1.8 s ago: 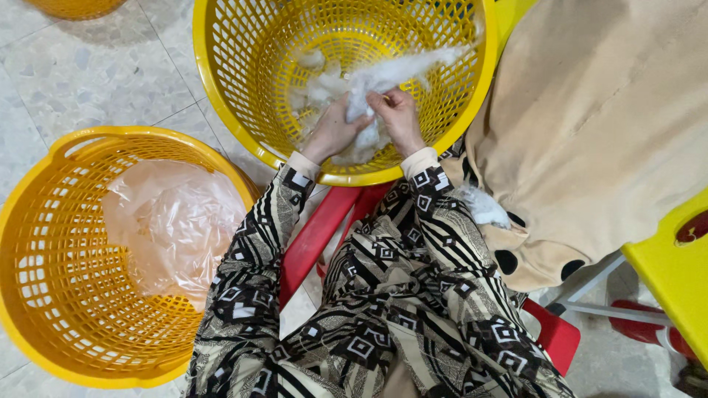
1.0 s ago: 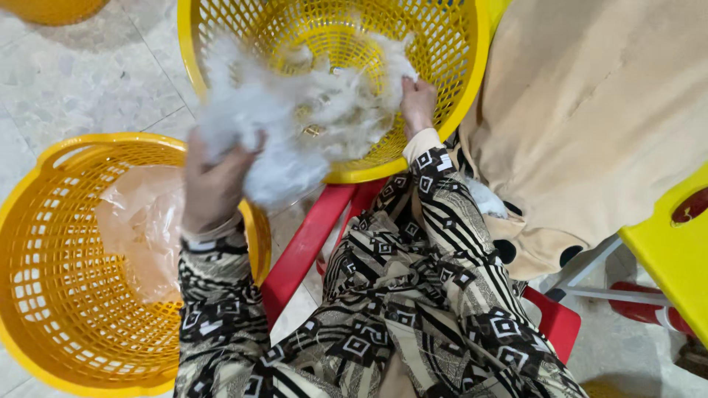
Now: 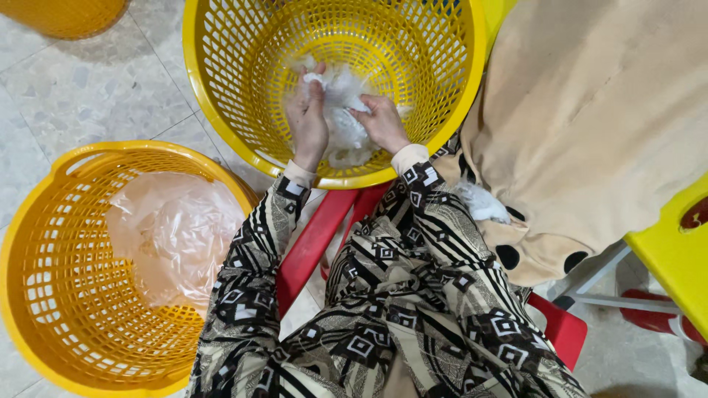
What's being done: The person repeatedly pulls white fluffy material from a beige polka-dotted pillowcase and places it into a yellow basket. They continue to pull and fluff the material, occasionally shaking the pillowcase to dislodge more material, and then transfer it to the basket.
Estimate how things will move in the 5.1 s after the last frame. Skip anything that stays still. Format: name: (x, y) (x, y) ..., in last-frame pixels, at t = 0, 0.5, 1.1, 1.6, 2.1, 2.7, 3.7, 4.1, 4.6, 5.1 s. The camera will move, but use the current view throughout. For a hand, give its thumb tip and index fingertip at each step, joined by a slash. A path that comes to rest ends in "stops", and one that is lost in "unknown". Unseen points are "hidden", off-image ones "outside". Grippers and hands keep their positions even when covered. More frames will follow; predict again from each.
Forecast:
bunch of white fluffy stuffing: (343, 105) (346, 102) (356, 87) (361, 114) (324, 135) (335, 102) (360, 101) (361, 104) (363, 94) (345, 110)
left hand: (314, 80)/(324, 68) (301, 64)/(286, 46) (373, 106)/(334, 48) (363, 139)/(368, 136) (292, 171)/(306, 148) (320, 98)/(312, 83) (356, 125)/(362, 120) (360, 62)/(329, 29) (356, 116)/(340, 33) (340, 99)/(340, 97)
right hand: (350, 110)/(357, 107) (372, 101)/(389, 94) (369, 101)/(375, 75) (397, 85)/(393, 93) (395, 84)/(410, 73) (363, 96)/(375, 62) (363, 103)/(366, 89) (380, 95)/(390, 88) (380, 92)/(387, 82) (355, 115)/(353, 108)

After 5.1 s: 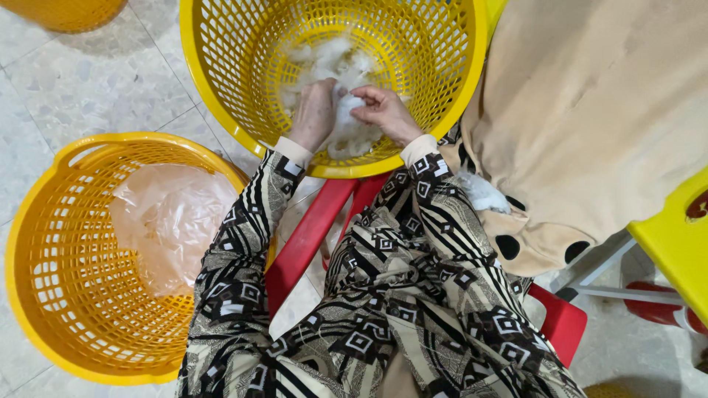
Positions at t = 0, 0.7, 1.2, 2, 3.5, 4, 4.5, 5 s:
bunch of white fluffy stuffing: (346, 105) (357, 103) (340, 92) (333, 88) stops
clump of white stuffing: (485, 193) (485, 193) (485, 193) (485, 193) (513, 192) (436, 89) (333, 38) (383, 51)
left hand: (342, 94)/(341, 92) (347, 146)/(341, 147) (347, 137)/(338, 142) (373, 117)/(353, 57) (488, 181)/(490, 171) (417, 62)/(411, 68) outside (269, 2)/(251, 4)
right hand: (357, 110)/(354, 103) (407, 61)/(408, 60) (429, 63)/(430, 27) (448, 142)/(487, 79) (494, 200)/(511, 177) (442, 108)/(437, 105) (369, 78)/(369, 73) (411, 69)/(408, 69)

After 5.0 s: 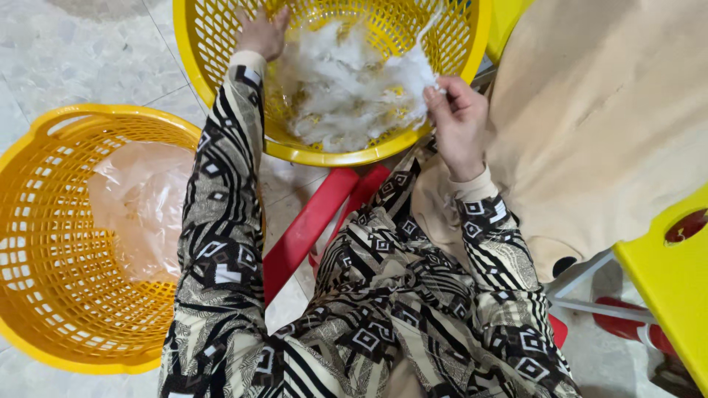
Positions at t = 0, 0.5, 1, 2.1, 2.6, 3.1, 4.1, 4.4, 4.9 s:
beige polka-dotted pillowcase: (586, 127) (586, 127) (586, 127) (544, 195) (555, 203) (553, 198) (555, 179) (549, 185) (541, 198)
clump of white stuffing: (412, 75) (369, 82) (417, 36) hidden hidden hidden hidden hidden hidden
small tuft of white stuffing: hidden hidden hidden (481, 224) (486, 225) (474, 210) hidden hidden hidden
left hand: (285, 4)/(264, 3) (362, 32)/(359, 43) unknown
right hand: (430, 91)/(427, 90) (391, 100)/(393, 98) (430, 71)/(431, 62) (492, 248)/(503, 229) (484, 246)/(504, 212) (480, 241)/(484, 238) (469, 213)/(474, 203) (445, 195)/(446, 193) (471, 237)/(471, 228)

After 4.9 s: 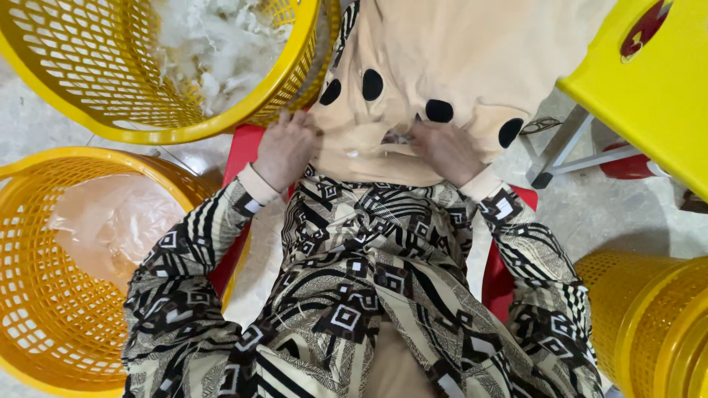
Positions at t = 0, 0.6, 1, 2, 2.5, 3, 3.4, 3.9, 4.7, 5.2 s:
beige polka-dotted pillowcase: (448, 64) (448, 67) (448, 69) (456, 59) (461, 57) (457, 54) (454, 54) (477, 34) (461, 60) (448, 76)
clump of white stuffing: hidden hidden hidden (388, 115) (407, 108) (402, 120) (424, 102) outside hidden hidden
left hand: (310, 139)/(311, 130) (379, 151)/(379, 143) (391, 134)/(396, 117) (358, 127)/(364, 84) (359, 132)/(372, 94) (390, 153)/(384, 76) (406, 119)/(405, 99) (404, 133)/(400, 116) (405, 151)/(403, 127) (388, 137)/(396, 122)
right hand: (411, 142)/(408, 131) (421, 141)/(426, 130) (417, 144)/(428, 117) (403, 120)/(396, 109) (414, 113)/(411, 100) (420, 119)/(404, 102) (420, 104)/(412, 93) outside (427, 115)/(416, 107) (426, 141)/(429, 141)

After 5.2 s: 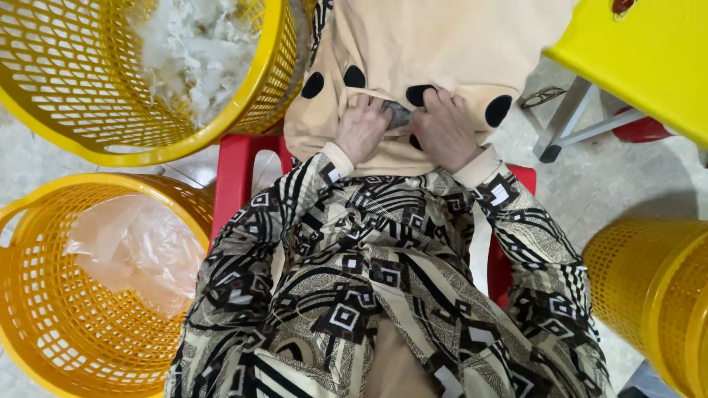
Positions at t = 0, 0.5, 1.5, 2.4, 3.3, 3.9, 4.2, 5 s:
beige polka-dotted pillowcase: (426, 55) (427, 52) (434, 36) (429, 41) (425, 38) (425, 10) outside (409, 26)
clump of white stuffing: (396, 114) (371, 111) hidden hidden hidden hidden hidden hidden
clump of white stuffing: hidden hidden hidden hidden (371, 109) (390, 79) outside hidden
left hand: (377, 125)/(384, 109) (368, 96)/(383, 91) (319, 98)/(314, 78) (344, 124)/(355, 94) (344, 126)/(349, 85) (346, 125)/(353, 87) (351, 124)/(353, 81) (353, 107)/(352, 79)
right hand: (415, 125)/(417, 124) (408, 112)/(415, 107) (394, 114)/(388, 105) (363, 117)/(372, 102) (394, 105)/(384, 99) (393, 71)/(386, 57) outside (379, 103)/(369, 97)

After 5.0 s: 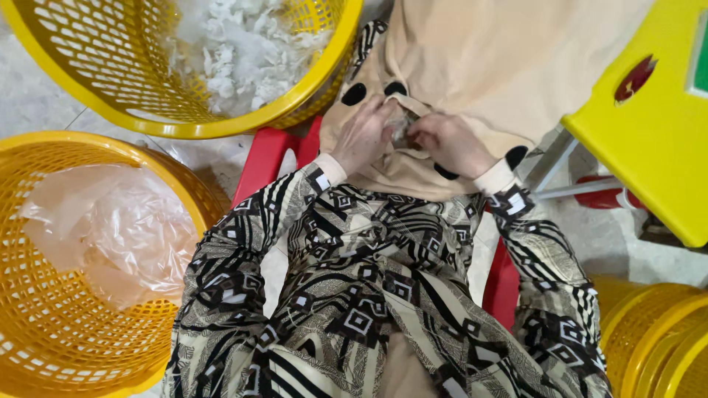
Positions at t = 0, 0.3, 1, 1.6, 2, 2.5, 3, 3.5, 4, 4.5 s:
beige polka-dotted pillowcase: (487, 72) (479, 77) (496, 84) (512, 71) (512, 71) (512, 71) (512, 71) (515, 45) (493, 17) (504, 50)
clump of white stuffing: hidden (440, 126) (435, 124) (434, 125) (414, 130) (428, 130) (387, 114) (382, 58) hidden hidden
small tuft of white stuffing: hidden hidden hidden hidden hidden (389, 128) (386, 129) (382, 129) (372, 116) (387, 88)
left hand: (390, 127)/(396, 101) (420, 153)/(425, 130) (425, 139)/(430, 130) (418, 140)/(423, 126) (413, 108)/(412, 102) (274, 64)/(234, 0) (369, 81)/(399, 78) (365, 90)/(375, 105) (367, 79)/(381, 85) (395, 87)/(418, 98)
right hand: (420, 129)/(411, 122) (437, 154)/(455, 115) (456, 144)/(459, 105) (447, 139)/(462, 92) (424, 118)/(426, 112) (430, 115)/(429, 112) (401, 117)/(403, 95) (399, 68)/(386, 56) (285, 55)/outside (393, 112)/(403, 102)

